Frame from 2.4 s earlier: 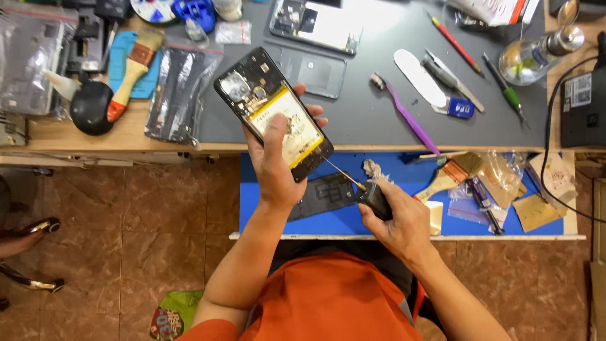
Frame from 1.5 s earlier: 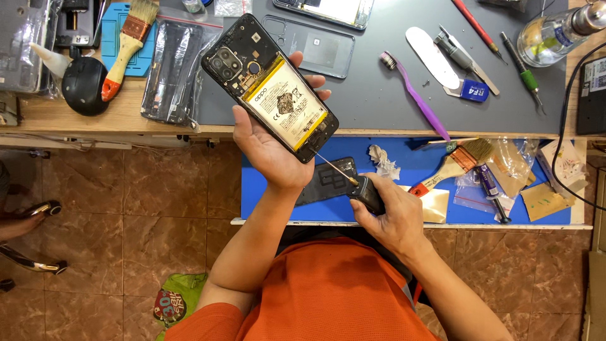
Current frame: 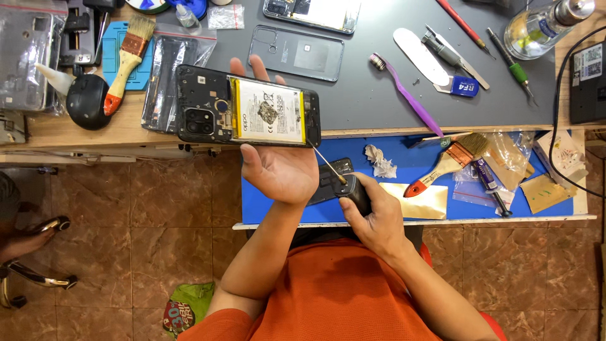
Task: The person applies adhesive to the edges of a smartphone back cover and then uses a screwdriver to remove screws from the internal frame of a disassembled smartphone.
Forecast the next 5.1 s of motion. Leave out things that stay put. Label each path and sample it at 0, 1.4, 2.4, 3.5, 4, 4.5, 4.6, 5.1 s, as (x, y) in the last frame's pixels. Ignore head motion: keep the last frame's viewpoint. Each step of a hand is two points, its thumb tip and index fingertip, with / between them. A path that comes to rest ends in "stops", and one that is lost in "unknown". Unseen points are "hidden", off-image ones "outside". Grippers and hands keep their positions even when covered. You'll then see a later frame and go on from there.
black smartphone with exposed battery: (249, 108) (294, 117) stops
black electric screwdriver-like tool with long metal shaft: (352, 192) (385, 165) (384, 166) (376, 172) (372, 176) (368, 179) stops
left hand: (245, 142)/(223, 93) (251, 121)/(268, 97) (253, 118)/(272, 97) (256, 116)/(273, 96) stops
right hand: (345, 199)/(349, 175) (377, 171)/(390, 147) (374, 175)/(387, 150) (364, 179)/(377, 153) (360, 181)/(372, 154) (357, 189)/(368, 162) (355, 189)/(365, 162) (353, 190)/(362, 163)

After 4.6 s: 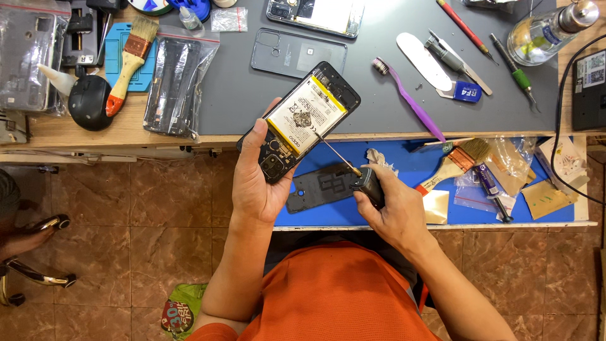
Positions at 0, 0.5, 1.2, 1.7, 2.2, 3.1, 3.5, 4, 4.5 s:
black electric screwdriver-like tool with long metal shaft: (368, 185) (366, 187) (362, 189) (360, 192) (353, 206) (357, 194) (354, 195) (357, 192) (399, 165)
left hand: (259, 120)/(274, 99) (259, 120)/(275, 99) (263, 123)/(275, 99) (267, 126)/(273, 101) (264, 125)/(267, 99) (267, 129)/(270, 101) (268, 130)/(268, 102) (270, 127)/(268, 101) (266, 130)/(267, 109)
right hand: (356, 194)/(367, 167) (354, 195)/(364, 167) (352, 201)/(361, 173) (350, 202)/(359, 173) (343, 218)/(350, 186) (345, 206)/(354, 176) (342, 208)/(350, 179) (344, 203)/(354, 175) (389, 170)/(408, 146)

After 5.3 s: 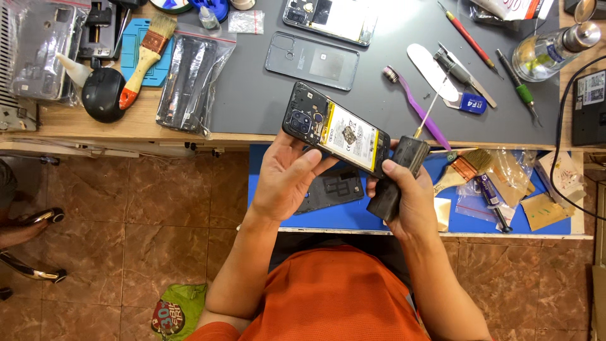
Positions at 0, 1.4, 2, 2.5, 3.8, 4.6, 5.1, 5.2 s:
black smartphone with exposed battery: (336, 130) (330, 175) (331, 179) (331, 180) (329, 176) (327, 175) stops
black electric screwdriver-like tool with long metal shaft: (405, 163) (394, 176) (396, 178) (394, 180) (391, 179) (386, 185) (398, 173) (408, 170)
left hand: (315, 154)/(311, 116) (323, 155)/(346, 126) (325, 159)/(351, 138) (327, 157)/(353, 137) (325, 156)/(348, 137) (323, 156)/(345, 131) (318, 156)/(342, 135) (314, 150)/(341, 127)
right hand: (385, 162)/(387, 145) (382, 186)/(395, 155) (385, 189)/(397, 159) (383, 191)/(394, 161) (379, 192)/(389, 161) (375, 193)/(383, 163) (386, 191)/(395, 156) (394, 182)/(406, 148)

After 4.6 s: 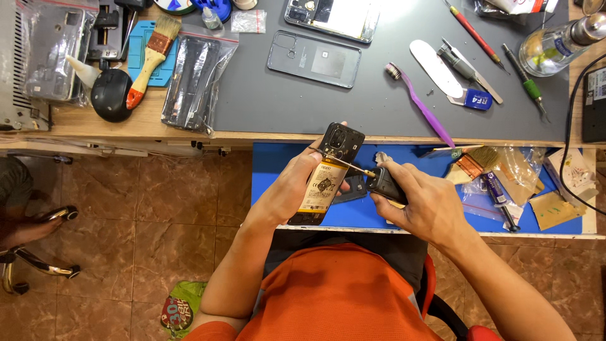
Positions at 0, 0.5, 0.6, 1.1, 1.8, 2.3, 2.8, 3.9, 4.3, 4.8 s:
black smartphone with exposed battery: (325, 174) (325, 170) (326, 170) (328, 158) (324, 162) (327, 163) (324, 167) (324, 172) (320, 172) (318, 172)
black electric screwdriver-like tool with long metal shaft: (385, 184) (397, 172) (408, 168) (398, 166) (380, 174) (379, 176) (377, 178) (377, 178) (373, 180) (371, 181)
left hand: (320, 155)/(343, 130) (316, 155)/(340, 134) (311, 149)/(339, 126) (296, 129)/(332, 101) (289, 134)/(343, 105) (290, 132)/(358, 122) (291, 138)/(352, 127) (288, 144)/(350, 128) (290, 143)/(348, 133) (288, 143)/(345, 132)
right hand: (374, 192)/(382, 161) (385, 190)/(395, 154) (393, 181)/(405, 146) (383, 176)/(400, 149) (367, 180)/(384, 153) (366, 181)/(382, 156) (365, 183)/(381, 156) (365, 186)/(381, 158) (360, 188)/(377, 162) (359, 187)/(376, 162)

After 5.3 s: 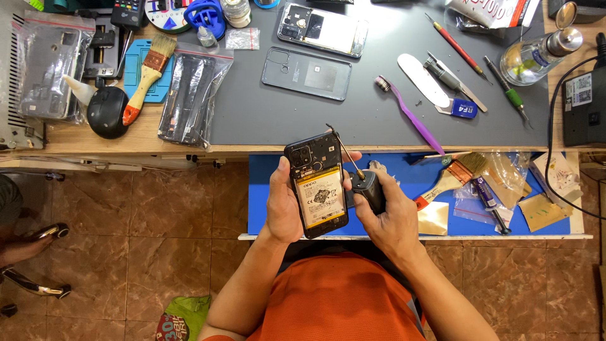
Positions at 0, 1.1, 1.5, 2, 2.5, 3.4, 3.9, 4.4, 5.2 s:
black smartphone with exposed battery: (317, 185) (315, 185) (315, 191) (313, 191) (317, 191) (317, 195) (316, 202) stops
black electric screwdriver-like tool with long metal shaft: (367, 189) (357, 199) (370, 186) (368, 185) (365, 187) (358, 186) (368, 183) (370, 183) (375, 180)
left hand: (287, 159)/(343, 146) (291, 158)/(343, 150) (286, 159)/(341, 150) (285, 160)/(341, 152) (293, 161)/(346, 156) (299, 155)/(353, 161) (301, 167)/(345, 185) (304, 167)/(342, 193) (307, 171)/(344, 197)
right hand: (356, 196)/(371, 170) (350, 210)/(359, 177) (355, 193)/(371, 167) (352, 192)/(367, 168) (349, 193)/(363, 169) (346, 196)/(357, 168) (355, 194)/(364, 167) (357, 193)/(366, 165) (362, 195)/(366, 164)

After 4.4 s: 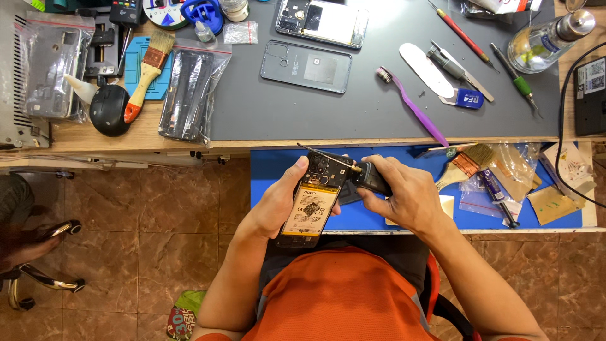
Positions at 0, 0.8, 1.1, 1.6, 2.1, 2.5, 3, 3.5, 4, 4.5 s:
black smartphone with exposed battery: (313, 200) (314, 197) (313, 197) (304, 185) (303, 186) (300, 185) stops
black electric screwdriver-like tool with long metal shaft: (371, 177) (376, 174) (377, 171) (379, 181) (379, 180) (378, 184) (382, 184) (385, 184) (378, 186) (398, 186)
left hand: (303, 162)/(342, 188) (306, 166)/(345, 191) (300, 164)/(342, 183) (291, 152)/(317, 127) (289, 153)/(318, 128) (286, 154)/(316, 128) (309, 162)/(324, 139) (310, 162)/(323, 145) (314, 160)/(327, 144) (301, 147)/(324, 132)
right hand: (358, 187)/(367, 159) (363, 189)/(367, 158) (365, 186)/(371, 155) (367, 190)/(372, 160) (366, 191)/(371, 160) (367, 195)/(371, 166) (369, 193)/(374, 164) (373, 194)/(379, 164) (365, 197)/(371, 169) (386, 195)/(394, 162)

